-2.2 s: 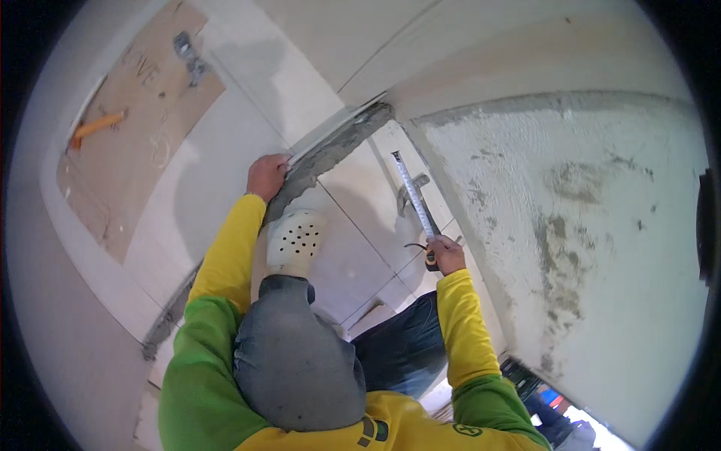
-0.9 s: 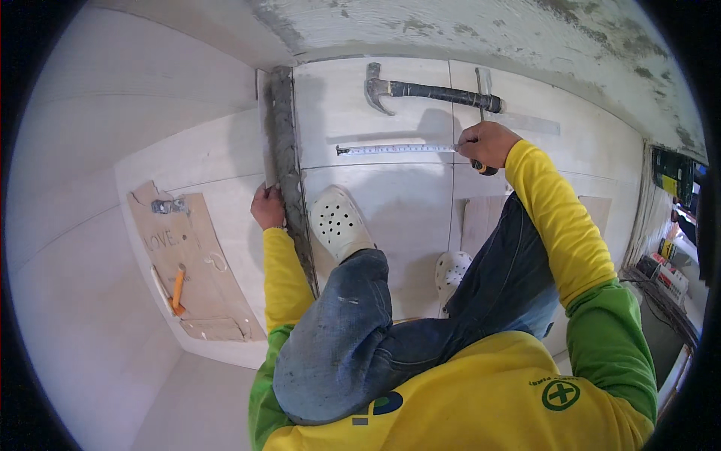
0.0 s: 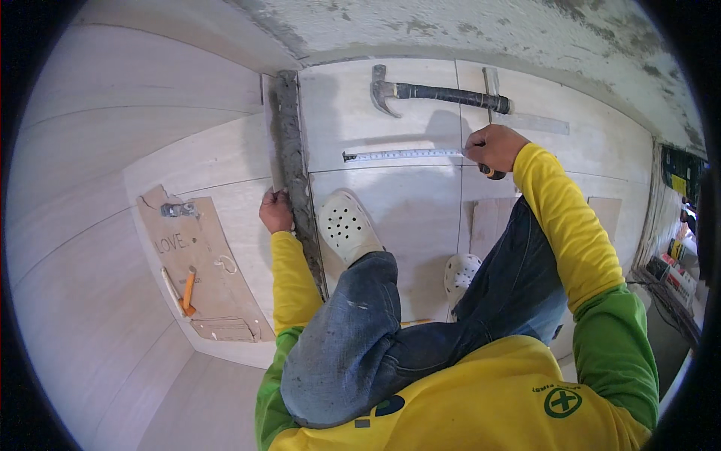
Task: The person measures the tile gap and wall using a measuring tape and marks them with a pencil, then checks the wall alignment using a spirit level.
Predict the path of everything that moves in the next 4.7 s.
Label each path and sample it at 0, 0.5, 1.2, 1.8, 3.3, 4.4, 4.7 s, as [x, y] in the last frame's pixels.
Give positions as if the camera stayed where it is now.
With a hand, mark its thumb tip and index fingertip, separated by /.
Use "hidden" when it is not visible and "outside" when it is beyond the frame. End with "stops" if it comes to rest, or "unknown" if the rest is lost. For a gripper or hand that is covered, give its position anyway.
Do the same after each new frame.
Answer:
left hand: [284, 188]/[282, 184] [284, 187]/[281, 184] [284, 187]/[280, 183] [284, 187]/[279, 181] [284, 189]/[277, 182] [280, 173]/[274, 172] [280, 167]/[279, 180]

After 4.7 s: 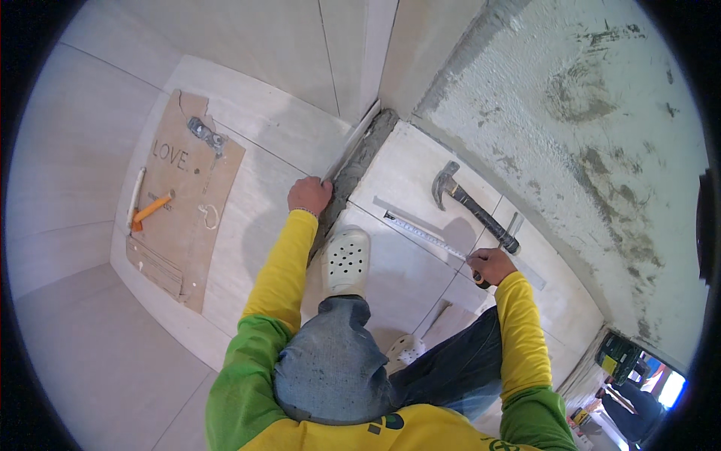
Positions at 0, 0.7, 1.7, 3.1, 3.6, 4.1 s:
black and yellow tape measure: [437, 241] [438, 241] [432, 223] [419, 157] stops
left hand: [328, 178]/[316, 185] [331, 179]/[319, 186] [326, 183]/[318, 184] [317, 195]/[319, 186] stops
right hand: [472, 259]/[471, 262] [472, 258]/[472, 262] [462, 243]/[463, 245] [443, 172]/[446, 179] [446, 171]/[447, 174] [445, 169]/[447, 172]

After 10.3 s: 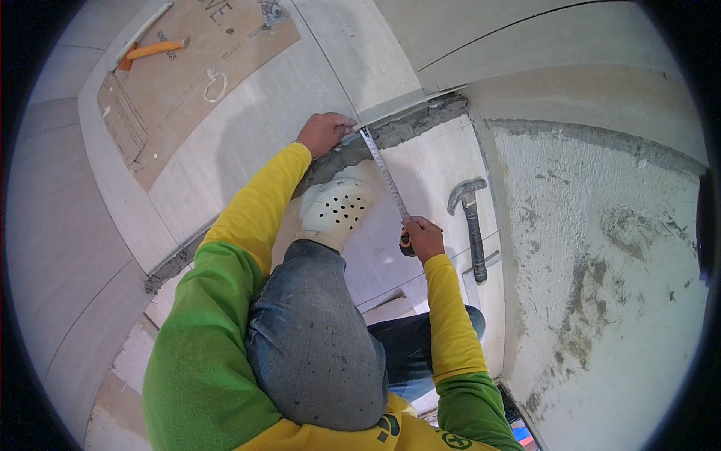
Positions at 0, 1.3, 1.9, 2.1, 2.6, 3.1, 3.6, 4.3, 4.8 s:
black and yellow tape measure: [393, 187] [398, 187] [408, 189] [411, 192] [430, 199] [431, 195] [437, 189] [447, 194] [445, 193]
narrow pale tile strip: [385, 109] [387, 111] [388, 110] [391, 109] [412, 99] [394, 111] [384, 118] [401, 104] [411, 100]
left hand: [348, 127]/[353, 120] [349, 127]/[354, 120] [348, 127]/[353, 120] [348, 121]/[351, 115] [401, 105]/[393, 102] [377, 105]/[379, 94] [385, 123]/[389, 113] [398, 111]/[394, 105] [404, 109]/[399, 100]
right hand: [408, 217]/[405, 223] [412, 219]/[408, 223] [420, 224]/[416, 227] [422, 229]/[418, 231] [437, 236]/[430, 238] [439, 233]/[433, 235] [442, 230]/[436, 233] stops

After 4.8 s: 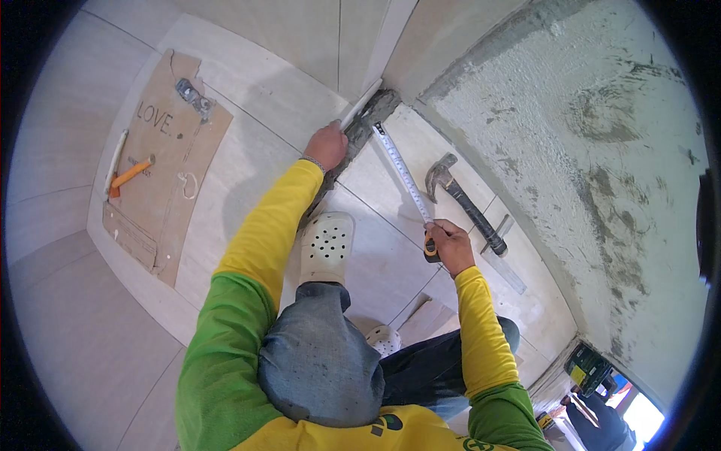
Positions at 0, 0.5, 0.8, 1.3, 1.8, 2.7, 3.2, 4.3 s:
black and yellow tape measure: [412, 187] [409, 187] [406, 187] [393, 183] [388, 182] stops
narrow pale tile strip: [347, 120] [348, 117] [346, 119] [335, 136] [332, 136] stops
left hand: [343, 130]/[337, 125] [344, 128]/[339, 121] [342, 131]/[335, 121] [313, 170]/[312, 158] stops
right hand: [430, 224]/[427, 230] [429, 222]/[425, 228] [427, 220]/[423, 226] [416, 209]/[414, 213] [413, 206]/[413, 212] [410, 201]/[412, 209] stops

